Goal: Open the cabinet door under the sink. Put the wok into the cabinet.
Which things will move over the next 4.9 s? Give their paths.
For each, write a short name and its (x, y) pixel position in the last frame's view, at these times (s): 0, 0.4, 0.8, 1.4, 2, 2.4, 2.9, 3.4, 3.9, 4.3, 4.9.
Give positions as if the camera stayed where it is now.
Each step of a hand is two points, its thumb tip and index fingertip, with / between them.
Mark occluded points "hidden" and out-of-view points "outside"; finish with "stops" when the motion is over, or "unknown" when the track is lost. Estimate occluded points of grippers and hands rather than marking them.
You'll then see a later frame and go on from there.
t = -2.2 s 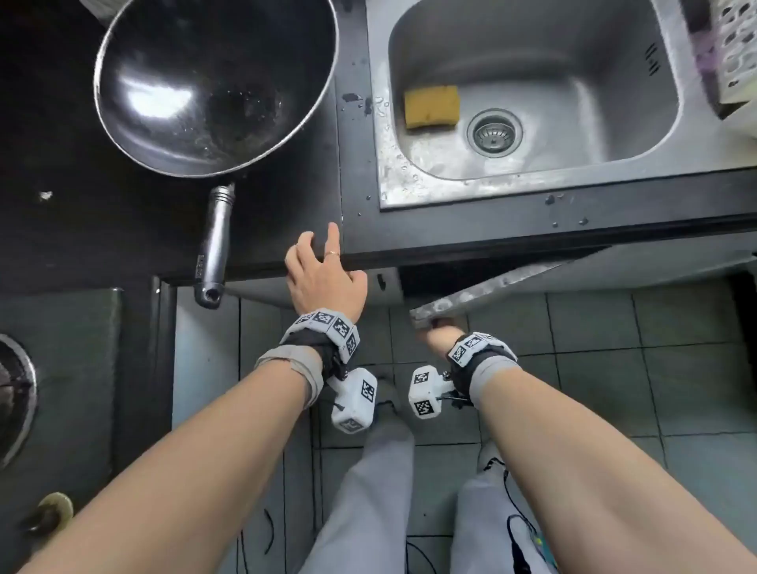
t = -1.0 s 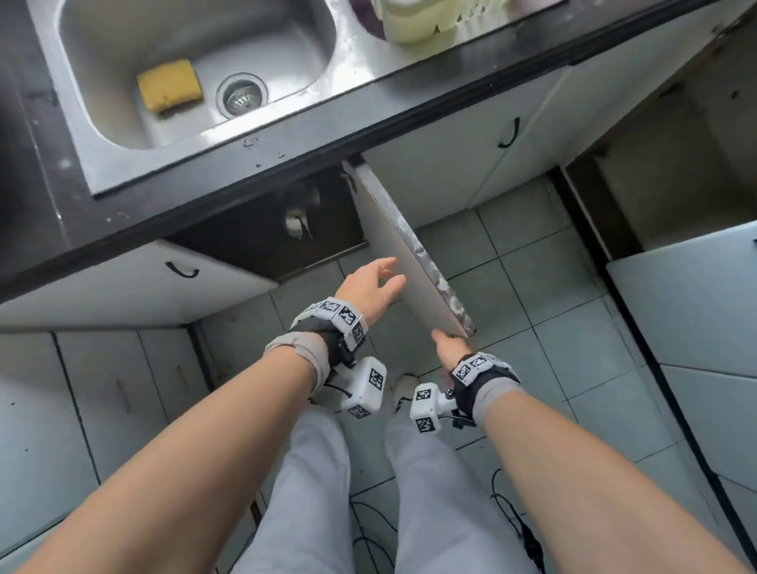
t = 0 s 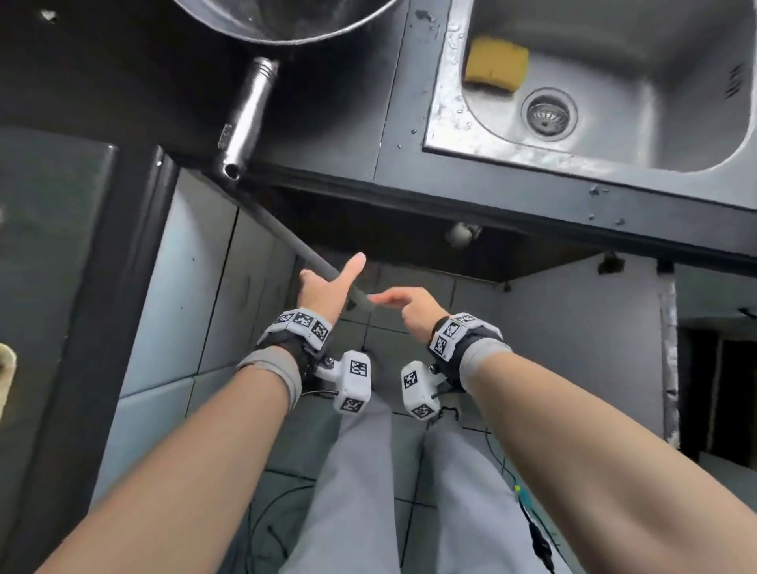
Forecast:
white cabinet door with dark edge: (290, 243) (258, 271) (225, 280) (210, 287) stops
black wok with metal handle: (284, 9) (284, 9) (284, 9) outside (262, 68) (193, 358) (316, 356) (361, 233) (370, 195) (373, 189) (376, 194)
left hand: (362, 256)/(315, 270) (261, 343)/(242, 346) (192, 353)/(194, 373) (297, 107)/(281, 134) (320, 318)/(303, 320) (268, 565)/(251, 570) (316, 500)/(309, 501) (367, 337)/(364, 335) (372, 266)/(366, 269) (376, 253)/(374, 257) (381, 252)/(381, 255)
right hand: (415, 324)/(369, 309) (368, 354)/(347, 341) (318, 331)/(308, 327) (420, 230)/(408, 225) (322, 251)/(318, 273) (220, 542)/(248, 523) (299, 465)/(310, 467) (351, 310)/(362, 317) (363, 254)/(367, 258) (366, 239)/(370, 238) (371, 240)/(374, 242)

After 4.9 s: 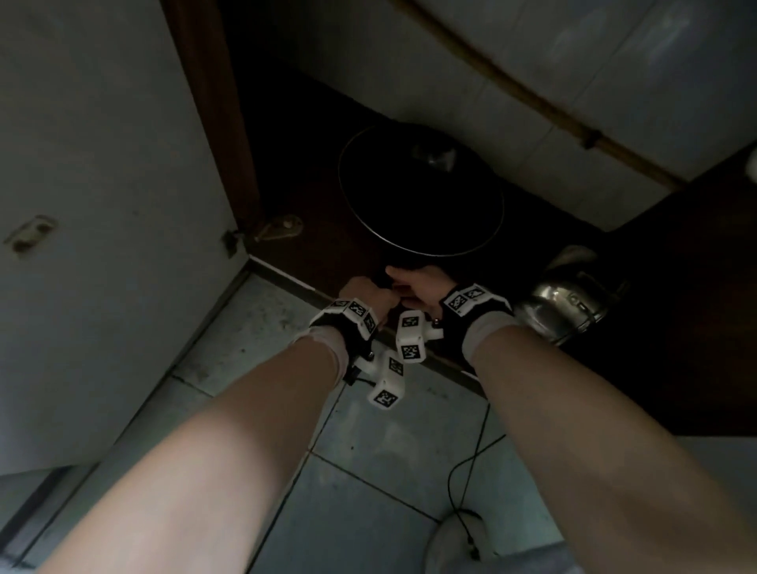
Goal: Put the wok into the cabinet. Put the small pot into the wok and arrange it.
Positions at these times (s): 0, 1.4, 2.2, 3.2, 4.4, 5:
small steel pot: (568, 298) (561, 276) (511, 176) (425, 186) (420, 183) (422, 180)
left hand: (399, 299)/(394, 308) (406, 310)/(397, 314) (408, 294)/(397, 310) (378, 284)/(379, 307) (406, 308)/(396, 326) (384, 300)/(375, 319)
right hand: (384, 271)/(386, 280) (559, 277)/(552, 285) (473, 220)/(486, 221) (416, 239)/(417, 234) (398, 242)/(392, 217) (383, 210)/(390, 188)

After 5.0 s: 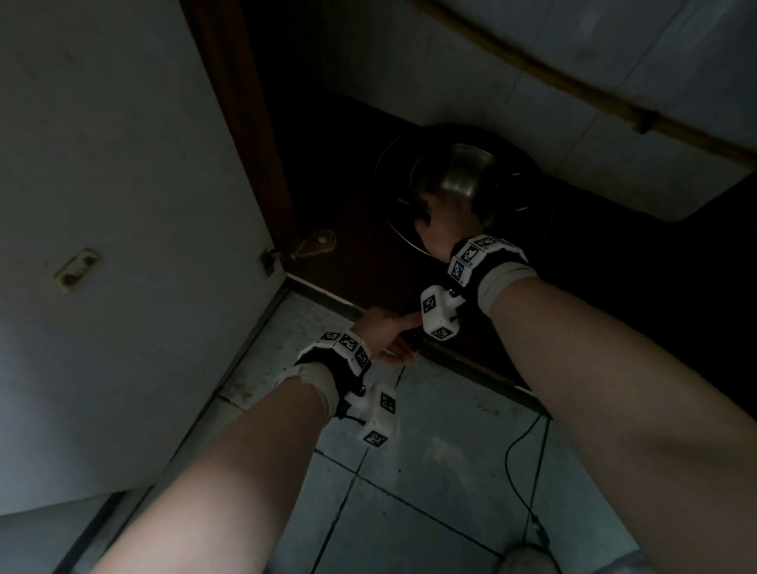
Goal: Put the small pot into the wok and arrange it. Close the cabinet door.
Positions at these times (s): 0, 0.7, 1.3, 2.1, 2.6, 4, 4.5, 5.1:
black wok with metal handle: (459, 195) (455, 197) (460, 197) (466, 198) (471, 205) (468, 203) (473, 182) (473, 182)
left hand: (426, 312)/(417, 333) (424, 310)/(417, 331) (422, 309)/(413, 330) (444, 317)/(433, 337) (489, 365)/(486, 361) (411, 266)/(375, 238) (417, 281)/(377, 249) (416, 235)/(391, 250)
right hand: (420, 218)/(425, 194) (448, 216)/(457, 214) (436, 241)/(441, 236) (457, 237)/(464, 234) (468, 321)/(496, 324) (570, 270)/(584, 275) (542, 276)/(578, 259) (590, 318)/(614, 322)

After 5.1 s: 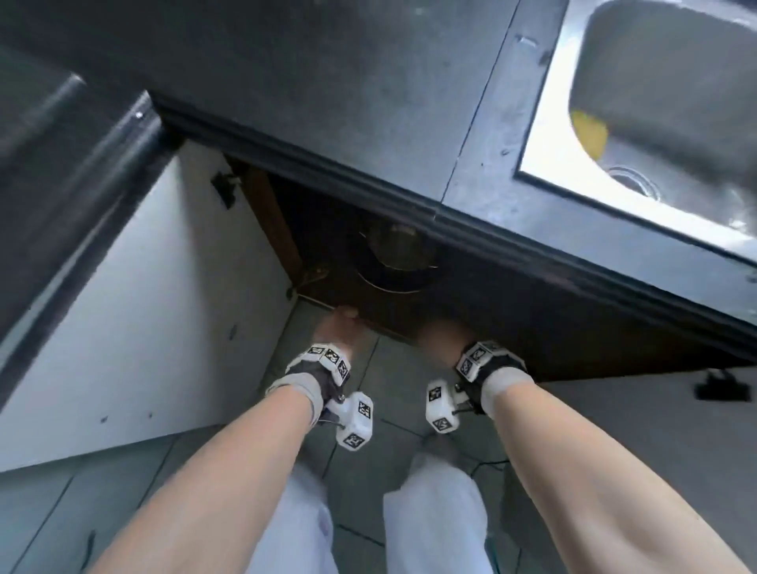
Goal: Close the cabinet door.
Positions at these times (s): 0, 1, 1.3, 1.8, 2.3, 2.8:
white cabinet door with foil-covered edge: (662, 438) (662, 438) (662, 438) (609, 435) (546, 438) (527, 368)
white cabinet door with dark edge: (154, 320) (207, 293) (243, 307) (301, 267) (298, 267) (320, 267)
left hand: (359, 321)/(353, 318) (121, 381)/(49, 341) (181, 388)/(143, 349) (406, 304)/(333, 274) (395, 282)/(382, 317) (387, 302)/(367, 266)
right hand: (420, 341)/(422, 345) (383, 444)/(372, 446) (498, 444)/(498, 419) outside (713, 490)/outside (549, 331)/(555, 313)

